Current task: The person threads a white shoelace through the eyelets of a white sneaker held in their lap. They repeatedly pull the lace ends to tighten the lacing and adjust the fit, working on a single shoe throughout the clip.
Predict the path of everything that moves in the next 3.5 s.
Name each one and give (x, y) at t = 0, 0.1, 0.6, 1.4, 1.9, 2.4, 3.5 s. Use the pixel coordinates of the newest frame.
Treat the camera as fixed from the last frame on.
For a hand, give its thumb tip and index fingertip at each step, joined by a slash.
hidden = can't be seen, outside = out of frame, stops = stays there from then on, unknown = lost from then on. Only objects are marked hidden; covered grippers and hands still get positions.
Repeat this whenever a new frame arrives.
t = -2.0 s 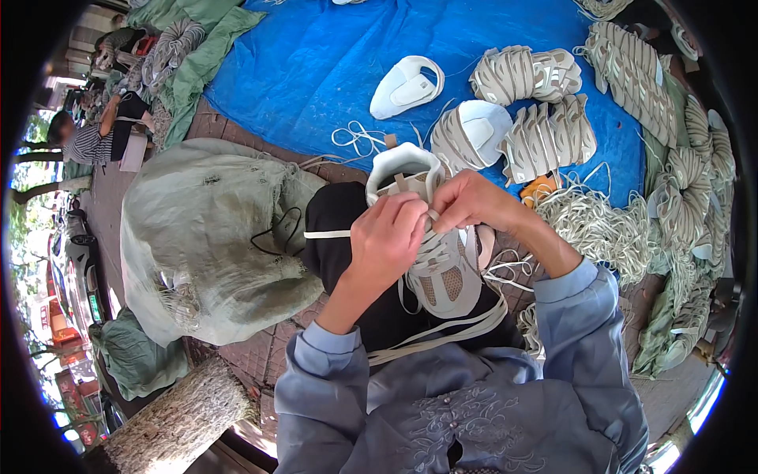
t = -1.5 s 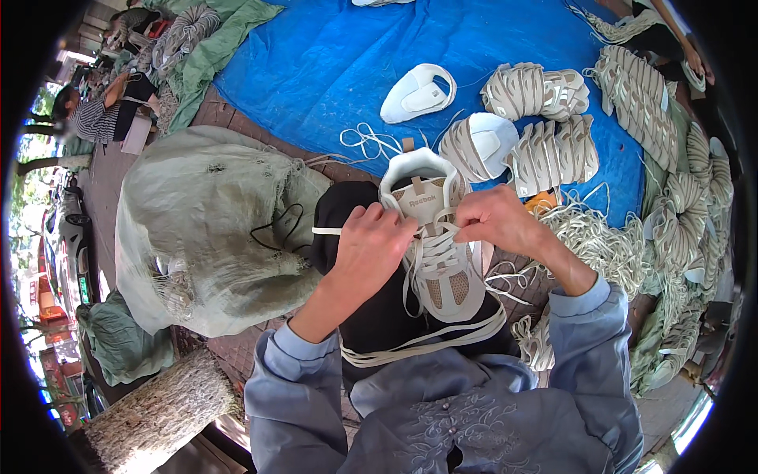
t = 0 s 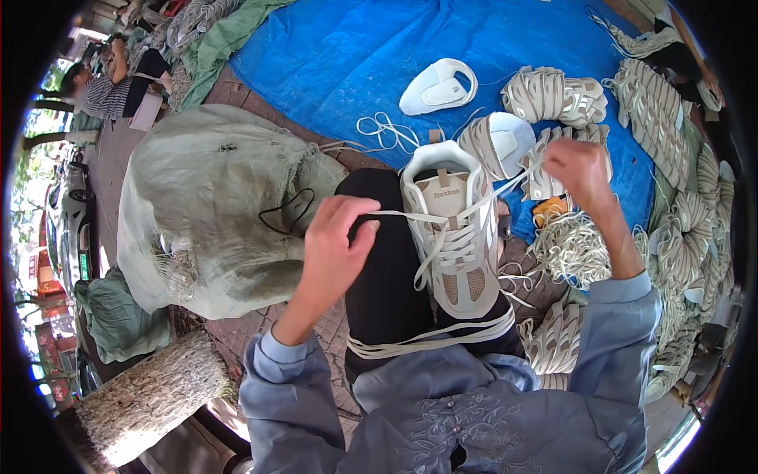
left hand: (375, 232)/(376, 216) (414, 250)/(411, 232) (430, 218)/(432, 215) (449, 219)/(465, 202) (437, 223)/(447, 208) (440, 223)/(453, 204) (422, 234)/(435, 217)
right hand: (544, 169)/(553, 170) (554, 162)/(561, 160) (564, 162)/(569, 160) (610, 154)/(613, 152) (634, 138)/(636, 138) (511, 209)/(506, 190) (497, 194)/(500, 193)

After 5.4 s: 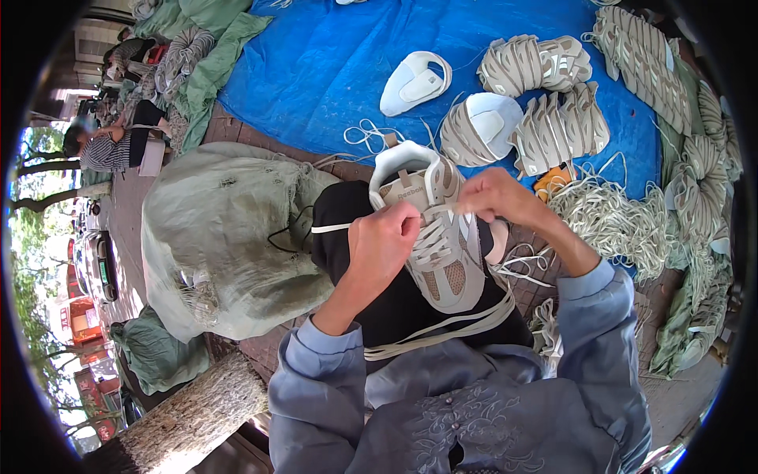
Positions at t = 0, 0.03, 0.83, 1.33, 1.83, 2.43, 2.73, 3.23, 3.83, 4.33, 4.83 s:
white shoelace: (431, 231) (432, 230) (433, 228) (426, 232) (430, 230) (438, 226) (429, 229) (424, 235) (421, 246) (421, 251) (424, 243)
left hand: (414, 219)/(411, 221) (413, 219)/(411, 221) (414, 224)/(417, 214) (392, 225)/(392, 218) (361, 240)/(358, 239) (277, 201)/(286, 186) (175, 240)/(177, 234) (162, 281)/(166, 278) (392, 234)/(391, 231) (398, 246)/(396, 235) (395, 237)/(392, 237)
right hand: (462, 213)/(469, 215) (464, 217)/(470, 220) (535, 105)/(525, 126) (525, 115)/(535, 120) (585, 135)/(582, 133) (675, 108)/(666, 97) (693, 114)/(687, 106) (635, 109)/(632, 98) (418, 243)/(417, 241) (419, 250)/(418, 248) (448, 212)/(445, 209)

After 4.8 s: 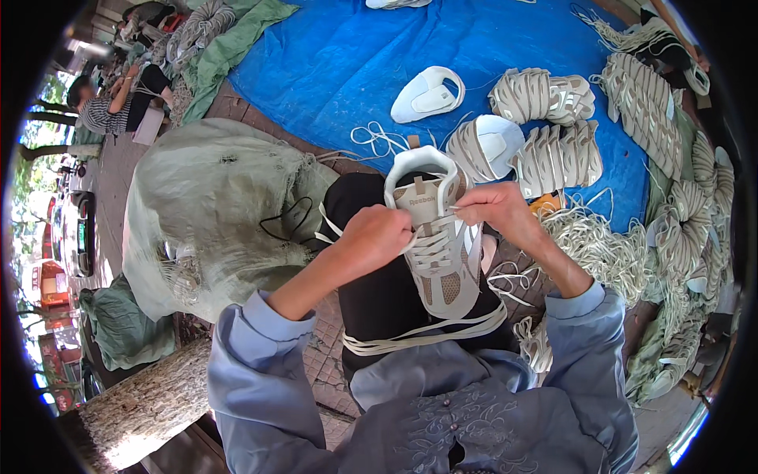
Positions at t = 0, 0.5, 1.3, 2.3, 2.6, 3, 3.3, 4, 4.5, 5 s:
white shoelace: (432, 241) (435, 238) (433, 245) (432, 231) (476, 209) (434, 224) stops
left hand: (404, 232)/(401, 232) (411, 226)/(407, 228) (443, 206)/(444, 205) (385, 177)/(391, 175) (403, 173)/(411, 166) (208, 182)/(207, 183) (257, 185)/(256, 170) (384, 222)/(380, 226) (389, 223)/(393, 211) (405, 207)/(407, 203)
right hand: (461, 213)/(457, 210) (462, 230)/(460, 227) (461, 223)/(466, 220) (458, 214)/(451, 185) (407, 235)/(406, 222) (564, 87)/(561, 94) (578, 103)/(573, 109) (604, 97)/(603, 108) (585, 112)/(587, 117) (467, 225)/(463, 219)

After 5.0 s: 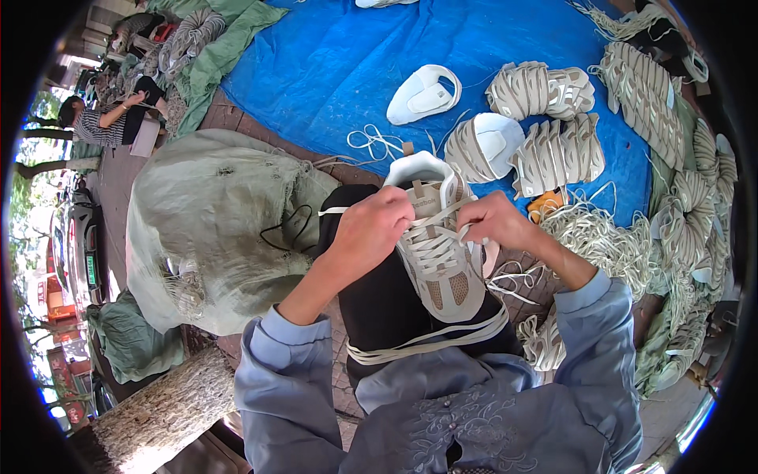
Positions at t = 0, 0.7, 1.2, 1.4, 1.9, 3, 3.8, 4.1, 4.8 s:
left hand: (403, 220)/(405, 215) (330, 248)/(338, 244) (301, 227)/(299, 213) (379, 239)/(378, 217) (375, 237)/(380, 230) (168, 237)/(170, 234) (395, 229)/(394, 227) (393, 237)/(393, 235) (392, 242)/(391, 237)
right hand: (468, 233)/(463, 228) (530, 146)/(517, 151) (637, 101)/(634, 93) (565, 150)/(560, 121) (486, 186)/(478, 175) (670, 99)/(664, 94) (427, 234)/(423, 233) (427, 237)/(423, 236) (447, 225)/(442, 224)

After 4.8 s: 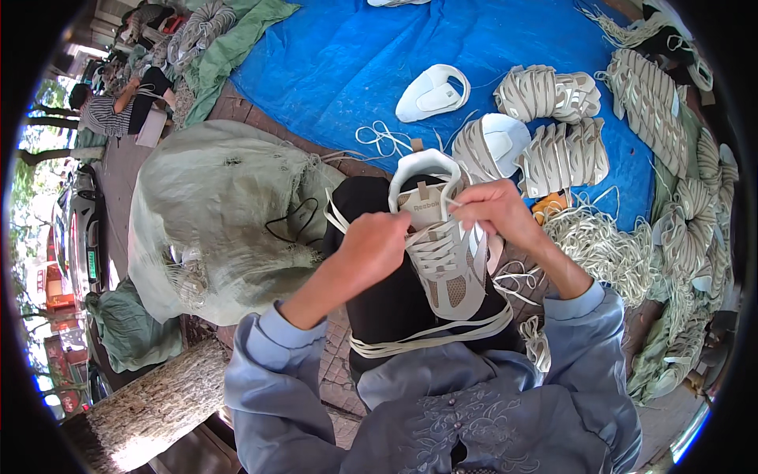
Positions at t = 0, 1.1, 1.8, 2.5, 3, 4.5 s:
white shoelace: (436, 243) (435, 242) (434, 244) (441, 228) (438, 222) (427, 240)
left hand: (399, 234)/(399, 229) (430, 205)/(429, 204) (436, 209)/(436, 209) (379, 203)/(390, 198) (228, 206)/(229, 197) (391, 218)/(392, 216)
right hand: (455, 217)/(450, 217) (462, 213)/(464, 209) (458, 214)/(462, 208) (461, 216)/(456, 210) (592, 118)/(583, 117) (436, 242)/(433, 234)

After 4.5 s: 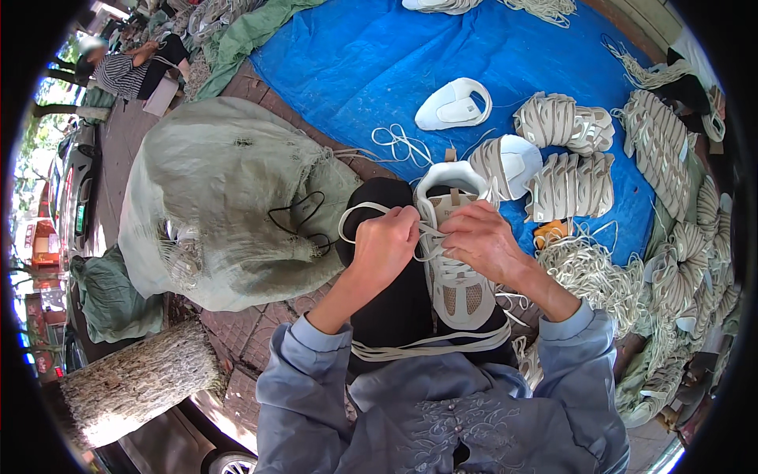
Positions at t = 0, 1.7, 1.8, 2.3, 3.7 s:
left hand: (409, 225)/(412, 223) (426, 229)/(420, 225) (424, 228)/(419, 224) (459, 204)/(459, 203) (470, 216)/(463, 212)
right hand: (452, 254)/(450, 247) (493, 234)/(498, 235) (492, 235)/(497, 230) (491, 215)/(492, 215) (484, 228)/(488, 226)

